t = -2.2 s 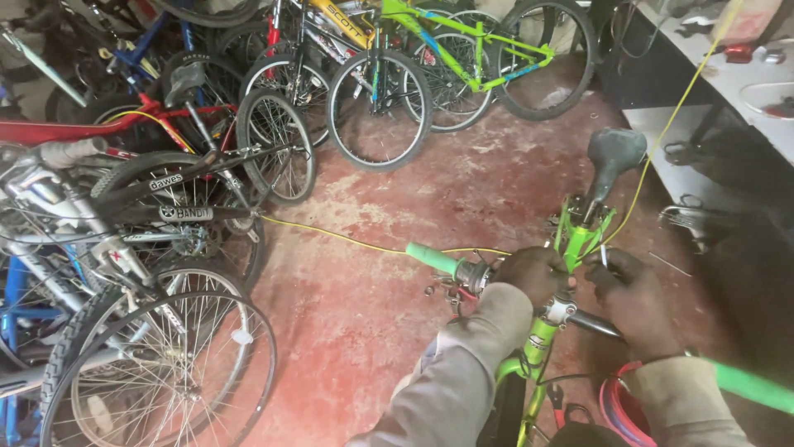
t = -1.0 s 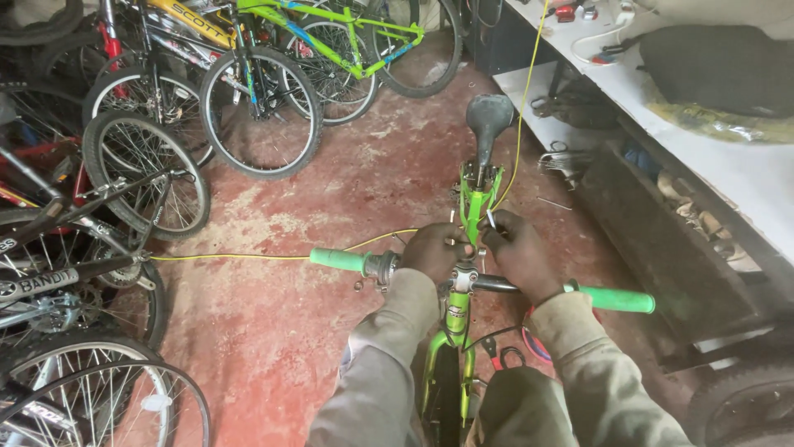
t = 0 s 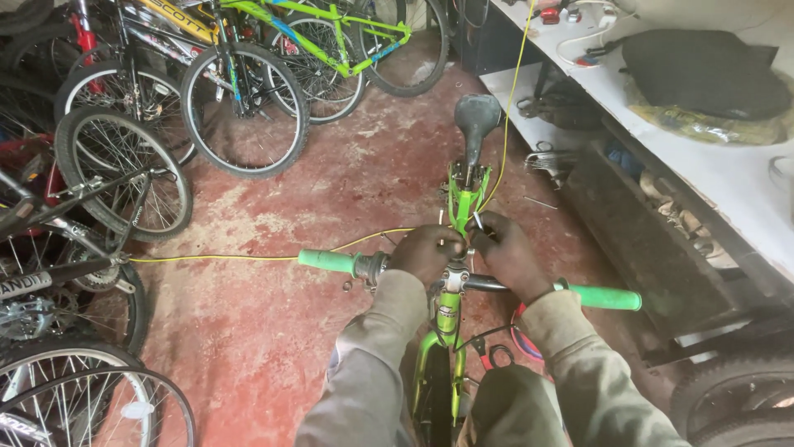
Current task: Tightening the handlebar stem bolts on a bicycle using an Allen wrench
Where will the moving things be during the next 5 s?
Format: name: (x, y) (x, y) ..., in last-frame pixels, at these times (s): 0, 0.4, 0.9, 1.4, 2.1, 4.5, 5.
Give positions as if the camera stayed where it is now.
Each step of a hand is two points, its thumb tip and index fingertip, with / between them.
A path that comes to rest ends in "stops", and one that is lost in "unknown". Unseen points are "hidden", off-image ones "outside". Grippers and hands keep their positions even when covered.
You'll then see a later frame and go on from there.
folding Allen key multi-tool: (479, 221) (481, 221) (481, 221) (484, 222) (485, 221) (332, 436) (333, 440)
left hand: (454, 249)/(462, 244) (457, 250)/(460, 244) (462, 251)/(462, 243) (460, 250)/(460, 243) (453, 249)/(463, 247) outside outside/(355, 443)

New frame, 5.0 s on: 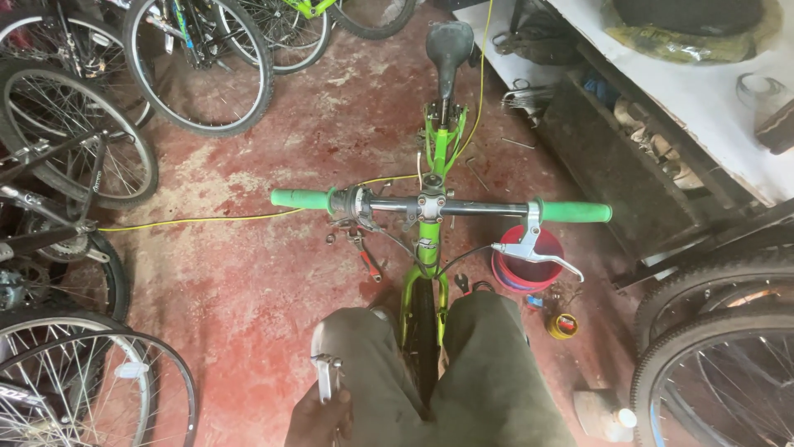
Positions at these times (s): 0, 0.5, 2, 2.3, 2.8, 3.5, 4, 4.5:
folding Allen key multi-tool: (326, 376) (359, 378) (472, 322) (464, 335) (467, 333) (512, 320) (505, 350) (504, 366)
left hand: (352, 394)/(347, 378) (375, 401)/(379, 381) (449, 329)/(440, 309) (449, 336)/(443, 327) (447, 334)/(455, 344) (417, 338)/(421, 337) (490, 367)/(495, 329) (468, 363)/(472, 353)

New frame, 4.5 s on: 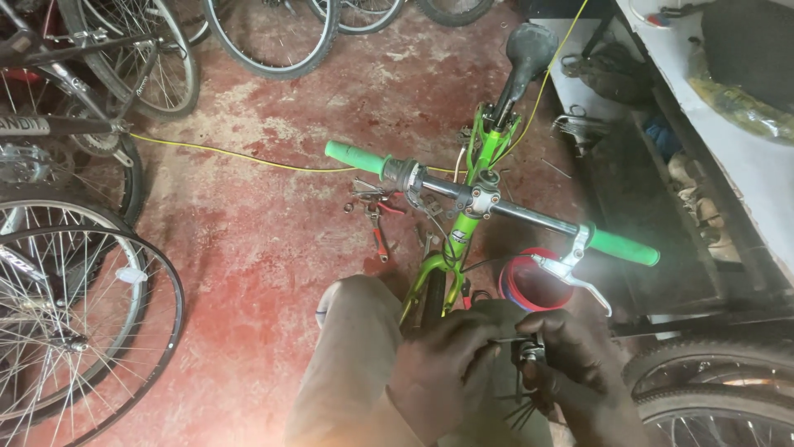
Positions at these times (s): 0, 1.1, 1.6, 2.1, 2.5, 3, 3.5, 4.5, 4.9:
folding Allen key multi-tool: (528, 358) (544, 134) (530, 119) hidden hidden hidden (526, 137) (517, 126) (521, 122)
left hand: (495, 345)/(501, 337) (443, 265)/(440, 253) (458, 270)/(451, 263) (460, 266)/(456, 267) (446, 250)/(444, 246) (507, 178)/(515, 107) (533, 159)/(523, 160) (514, 160)/(514, 162) (525, 153)/(530, 121)
right hand: (522, 364)/(524, 332) (532, 174)/(503, 170) (503, 163)/(504, 161) (524, 167)/(505, 175) (517, 176)/(528, 175) (531, 184)/(518, 162) (506, 125)/(520, 112) (512, 96)/(506, 75) (529, 108)/(514, 82)

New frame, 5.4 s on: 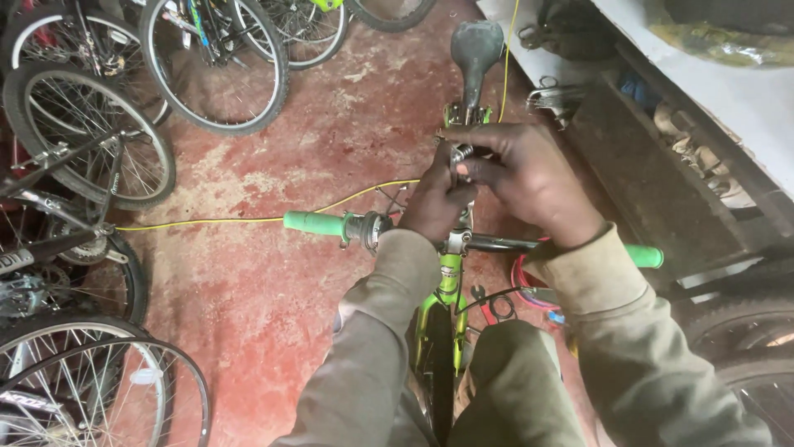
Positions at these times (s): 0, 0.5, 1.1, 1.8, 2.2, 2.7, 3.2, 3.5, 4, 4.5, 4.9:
folding Allen key multi-tool: (462, 161) (465, 160) (472, 168) (470, 166) (463, 171) (450, 163) (472, 129) (465, 161) (462, 151) (469, 141) (477, 143)
small green bicycle with green grips: (455, 242) (453, 242) (470, 250) (455, 247) (451, 247) (451, 246) (454, 248) (457, 248) (458, 247) (462, 247) (455, 245)
left hand: (478, 186)/(475, 150) (487, 186)/(477, 167) (487, 178)/(496, 168) (467, 209)/(468, 180) (478, 198)/(468, 153) (470, 200)/(472, 178) (470, 190)/(464, 174) (497, 189)/(463, 173) (469, 192)/(462, 151) (473, 191)/(464, 147) (470, 182)/(463, 146)
right hand: (454, 170)/(444, 146) (482, 165)/(440, 126) (466, 192)/(433, 145) (472, 163)/(445, 142) (459, 175)/(448, 146) (437, 171)/(423, 134) (473, 115)/(466, 116) (436, 160)/(421, 127) (440, 123)/(444, 127) (463, 112)/(459, 115) (453, 119)/(463, 122)

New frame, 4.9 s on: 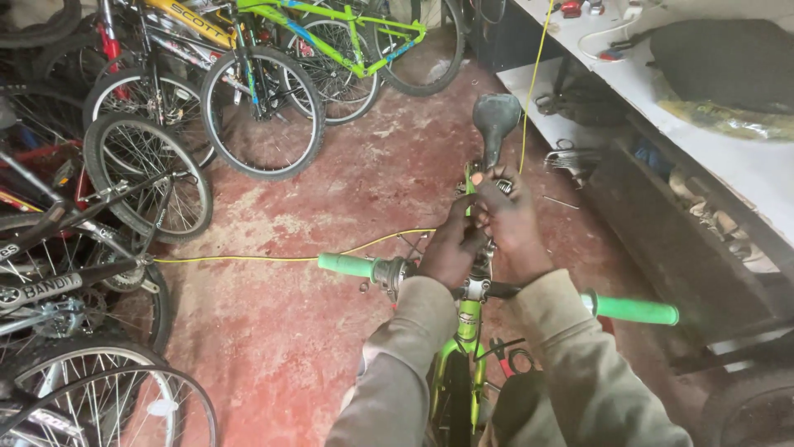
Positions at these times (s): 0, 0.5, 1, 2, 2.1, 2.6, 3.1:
folding Allen key multi-tool: (496, 196) (489, 203) (480, 203) (441, 253) (441, 246) (439, 257) (426, 270)
small green bicycle with green grips: (475, 288) (467, 287) (466, 289) (465, 293) (465, 293) (456, 292) (452, 290)
left hand: (489, 230)/(483, 199) (477, 233)/(470, 210) (474, 243)/(451, 187) (469, 259)/(453, 218) (452, 257)/(432, 217) (459, 258)/(431, 226) (442, 315)/(438, 266)
right hand: (475, 174)/(483, 178) (473, 192)/(478, 192) (454, 214)/(456, 206) (437, 259)/(449, 261) (462, 255)/(467, 254) (429, 251)/(427, 249) (432, 258)/(415, 244)

